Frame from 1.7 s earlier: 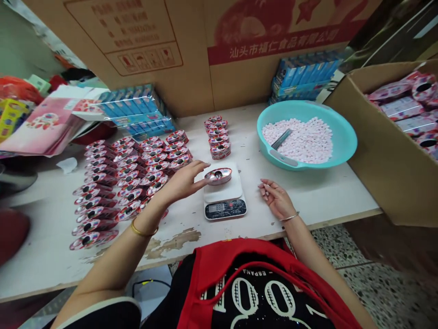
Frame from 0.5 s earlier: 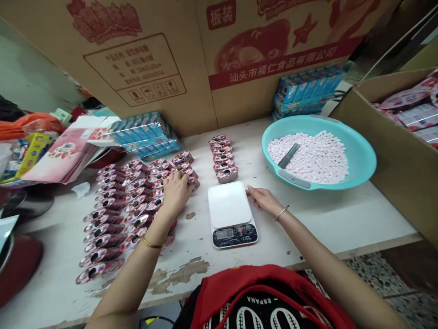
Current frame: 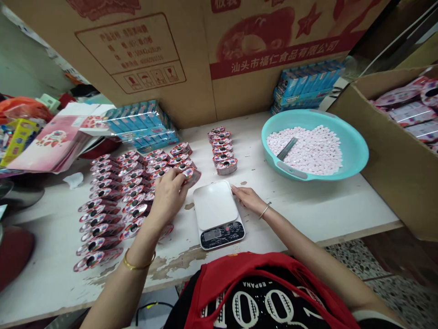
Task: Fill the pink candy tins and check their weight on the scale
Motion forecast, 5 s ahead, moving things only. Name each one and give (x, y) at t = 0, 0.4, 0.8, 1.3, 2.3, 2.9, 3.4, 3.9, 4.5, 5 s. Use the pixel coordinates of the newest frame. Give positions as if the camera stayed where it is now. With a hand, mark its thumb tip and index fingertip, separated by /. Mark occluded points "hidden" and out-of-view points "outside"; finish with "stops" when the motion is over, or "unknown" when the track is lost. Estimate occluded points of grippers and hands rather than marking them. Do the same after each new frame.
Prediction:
pink candy tin: (190, 176) (213, 204) (224, 200) stops
left hand: (190, 183)/(190, 182) (213, 209)/(212, 203) (192, 225)/(197, 215) (209, 221)/(214, 211) (201, 220)/(203, 212) stops
right hand: (231, 186)/(237, 198) (239, 200)/(237, 197) (254, 202)/(252, 203) (237, 198)/(240, 197) (295, 155)/(307, 156) (287, 153)/(293, 154) (226, 196)/(219, 191) (229, 184)/(233, 185) (227, 192)/(221, 196) (233, 182)/(233, 182)

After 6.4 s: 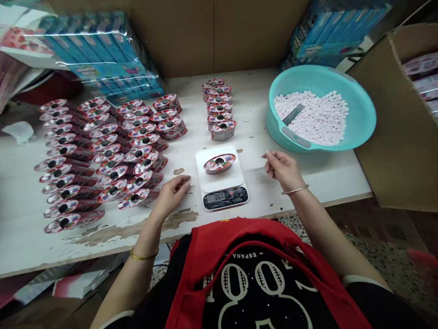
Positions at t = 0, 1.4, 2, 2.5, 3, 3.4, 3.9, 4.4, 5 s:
pink candy tin: (220, 164) (220, 164) (186, 79) (193, 89) stops
pink candy tin: (171, 128) (171, 128) (171, 128) (171, 128) (194, 138) (218, 161) stops
left hand: (191, 183)/(190, 178) (218, 166)/(215, 149) (188, 81)/(187, 75) (184, 99)/(182, 91) (198, 142)/(192, 144) (221, 166)/(218, 151) (191, 184)/(189, 178) unknown
right hand: (265, 151)/(264, 158) (263, 162)/(262, 168) (261, 160)/(257, 168) (260, 162)/(257, 168) (297, 132)/(287, 138) (289, 137)/(291, 130) unknown

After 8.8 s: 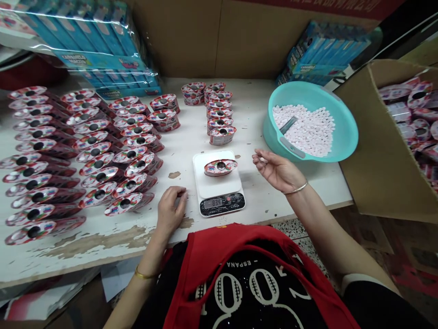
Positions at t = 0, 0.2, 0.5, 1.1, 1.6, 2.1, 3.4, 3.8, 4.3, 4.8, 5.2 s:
pink candy tin: (164, 121) (164, 121) (164, 121) (164, 121) (164, 121) (164, 121) (166, 122) (220, 163) (217, 168) stops
handful of pale pink candies: hidden hidden hidden hidden hidden hidden (316, 130) (316, 131) (290, 141) (224, 163) (220, 164)
left hand: (186, 193)/(186, 191) (186, 193)/(187, 191) (187, 193)/(187, 191) (186, 193)/(186, 191) (185, 193)/(186, 192) (187, 193)/(186, 189) (166, 120)/(163, 120) (229, 165)/(221, 158) (188, 195)/(185, 187) (181, 208)/(180, 201) (181, 207)/(180, 201)
right hand: (259, 152)/(259, 150) (266, 168)/(268, 162) (259, 168)/(257, 173) (240, 147)/(239, 152) (289, 147)/(295, 144) unknown

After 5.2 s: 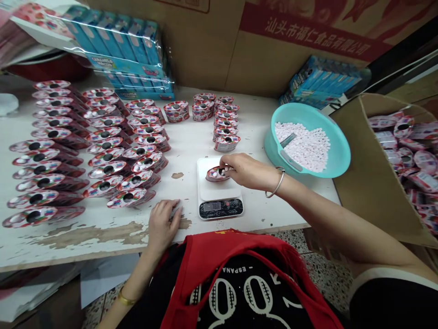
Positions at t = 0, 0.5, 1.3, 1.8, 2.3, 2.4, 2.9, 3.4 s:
handful of pale pink candies: (224, 168) (250, 159) (229, 165) (286, 159) hidden hidden hidden hidden
left hand: (180, 208)/(180, 202) (181, 207)/(180, 202) (180, 207)/(180, 202) (209, 189)/(210, 172) (222, 192)/(225, 173) (227, 191)/(231, 172) (214, 189)/(215, 169) (205, 175)/(207, 162)
right hand: (229, 169)/(221, 172) (243, 151)/(244, 153) (229, 164)/(223, 167) (285, 155)/(285, 153) (297, 161)/(299, 166) (284, 162)/(285, 167) (250, 151)/(247, 147) (289, 160)/(293, 159)

